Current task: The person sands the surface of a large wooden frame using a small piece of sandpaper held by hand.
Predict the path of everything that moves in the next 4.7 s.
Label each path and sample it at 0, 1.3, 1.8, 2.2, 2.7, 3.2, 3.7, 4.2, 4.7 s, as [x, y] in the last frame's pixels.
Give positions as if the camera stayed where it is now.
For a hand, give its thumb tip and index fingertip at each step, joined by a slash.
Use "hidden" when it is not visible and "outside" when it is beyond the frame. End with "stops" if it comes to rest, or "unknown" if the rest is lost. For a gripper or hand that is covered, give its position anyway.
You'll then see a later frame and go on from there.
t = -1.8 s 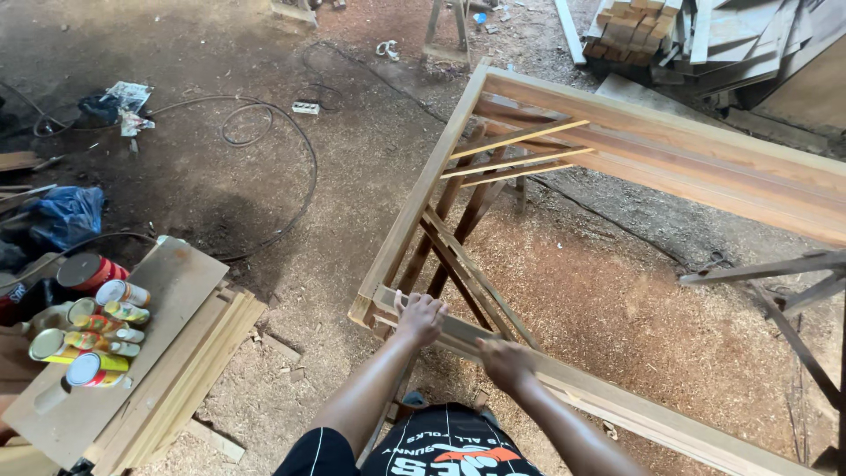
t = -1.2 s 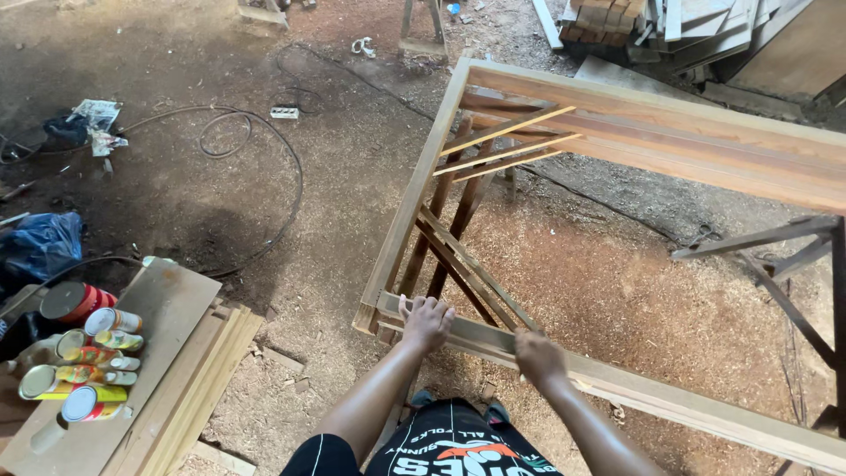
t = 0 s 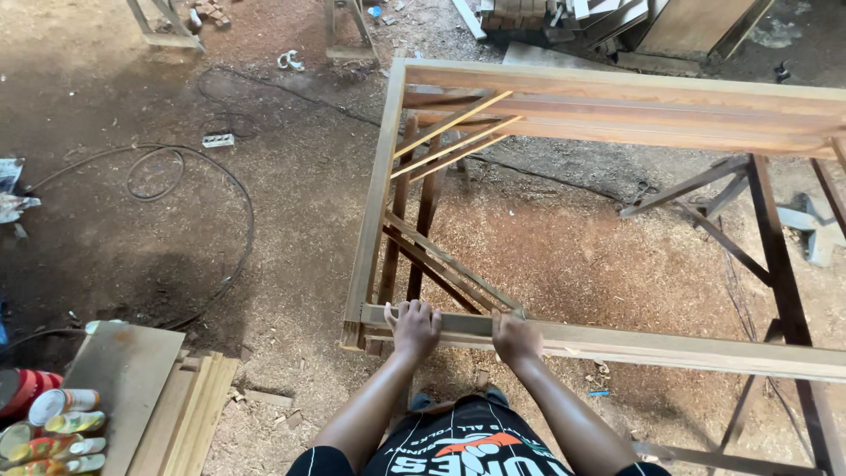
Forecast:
small green and white sandpaper piece: [510, 315] [605, 313] [620, 312] [648, 318] [664, 315] [678, 314] [699, 314] [726, 315] [729, 324]
left hand: [438, 311]/[429, 314] [456, 316]/[431, 309] [492, 305]/[478, 294] [541, 309]/[524, 308] stops
right hand: [493, 311]/[505, 338] [584, 301]/[585, 334] [599, 302]/[600, 334] [629, 308]/[631, 337] [644, 306]/[647, 336] [658, 306]/[661, 335] [677, 303]/[679, 334] [706, 307]/[706, 336] [708, 312]/[707, 334]

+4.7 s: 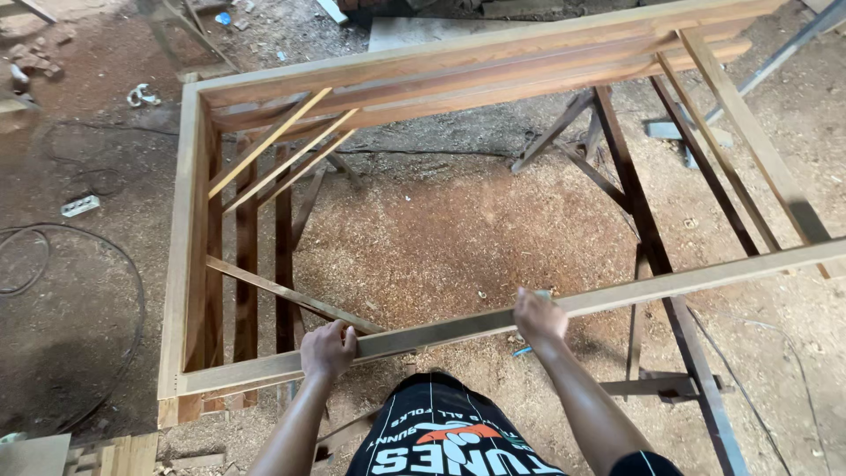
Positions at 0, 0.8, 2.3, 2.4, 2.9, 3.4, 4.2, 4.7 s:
small green and white sandpaper piece: [541, 295] [533, 308] [595, 295] [621, 290] [619, 292] [623, 287] [586, 287] [605, 282]
left hand: [352, 329]/[344, 333] [349, 325]/[346, 332] [496, 312]/[496, 311] [494, 312]/[496, 308] [495, 314]/[495, 308] [495, 315]/[495, 308] [498, 306]/[484, 308] [501, 299]/[484, 306]
right hand: [518, 289]/[527, 309] [517, 303]/[525, 331] [577, 296]/[581, 317] [604, 285]/[612, 306] [608, 308]/[601, 295] [608, 300]/[605, 286] [569, 302]/[565, 286] [595, 290]/[590, 280]

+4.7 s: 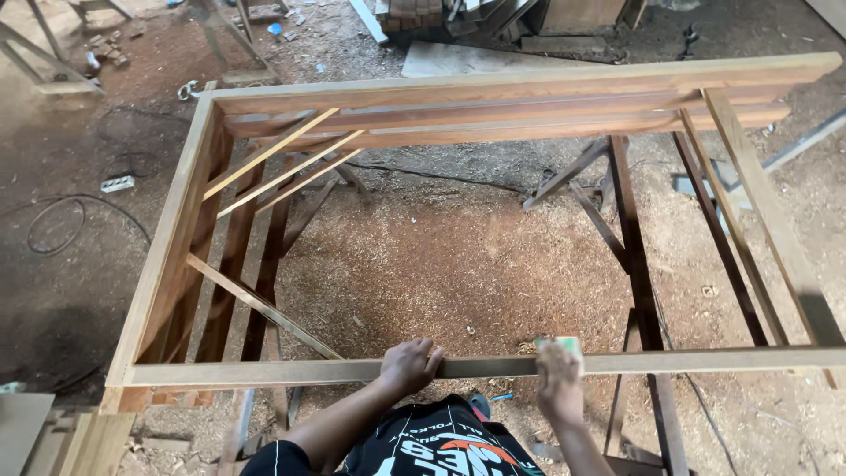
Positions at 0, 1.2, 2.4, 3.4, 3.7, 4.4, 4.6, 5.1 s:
small green and white sandpaper piece: [560, 349] [553, 359] [652, 359] [690, 364] [655, 355] [716, 366] [742, 350] [740, 354]
left hand: [442, 350]/[428, 353] [444, 351]/[428, 354] [448, 353]/[438, 351] [560, 346]/[540, 342] [563, 348]/[543, 347] stops
right hand: [548, 356]/[547, 343] [540, 376]/[535, 354] [635, 361]/[639, 348] [679, 371]/[664, 361] [641, 366]/[634, 351] [718, 376]/[700, 364] [722, 348]/[712, 341] [719, 358]/[714, 342]

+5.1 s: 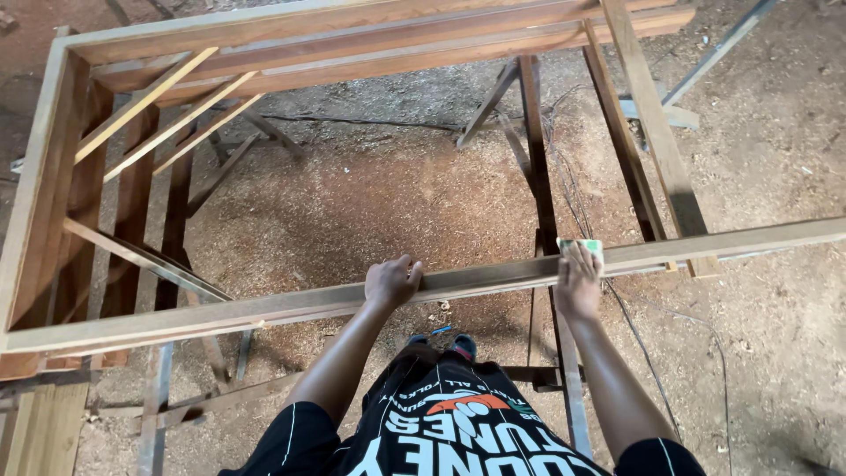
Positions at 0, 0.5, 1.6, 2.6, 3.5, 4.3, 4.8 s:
small green and white sandpaper piece: [582, 251] [542, 259] [501, 263] [582, 254] [632, 250] [609, 256] [605, 252]
right hand: [562, 257]/[562, 243] [518, 276]/[525, 256] [503, 278]/[486, 264] [553, 268]/[556, 246] [614, 251]/[613, 245] [585, 260]/[589, 249] [583, 251]/[589, 236]

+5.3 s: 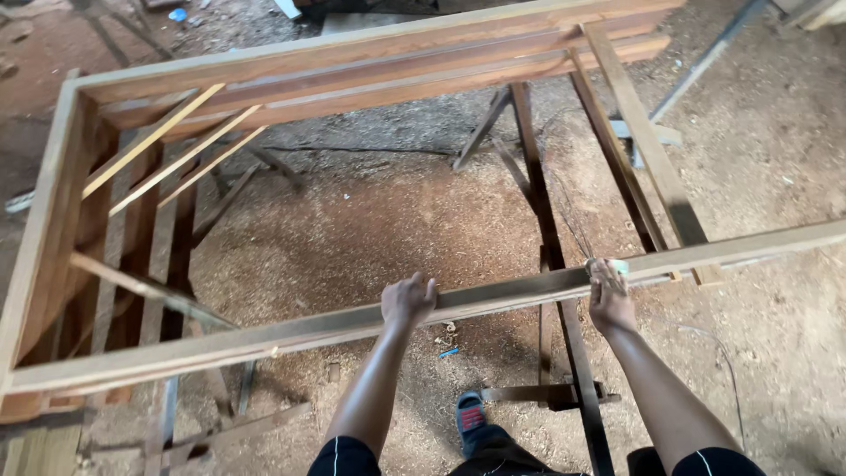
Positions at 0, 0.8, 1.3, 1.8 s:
small green and white sandpaper piece: [609, 268] [618, 267] [644, 267] [666, 262]
left hand: [435, 280]/[422, 291] [533, 260]/[524, 251] [597, 249]/[585, 252] [603, 250]/[591, 255]
right hand: [591, 275]/[592, 262] [618, 287]/[604, 272] [643, 289]/[628, 274] [658, 280]/[642, 266]

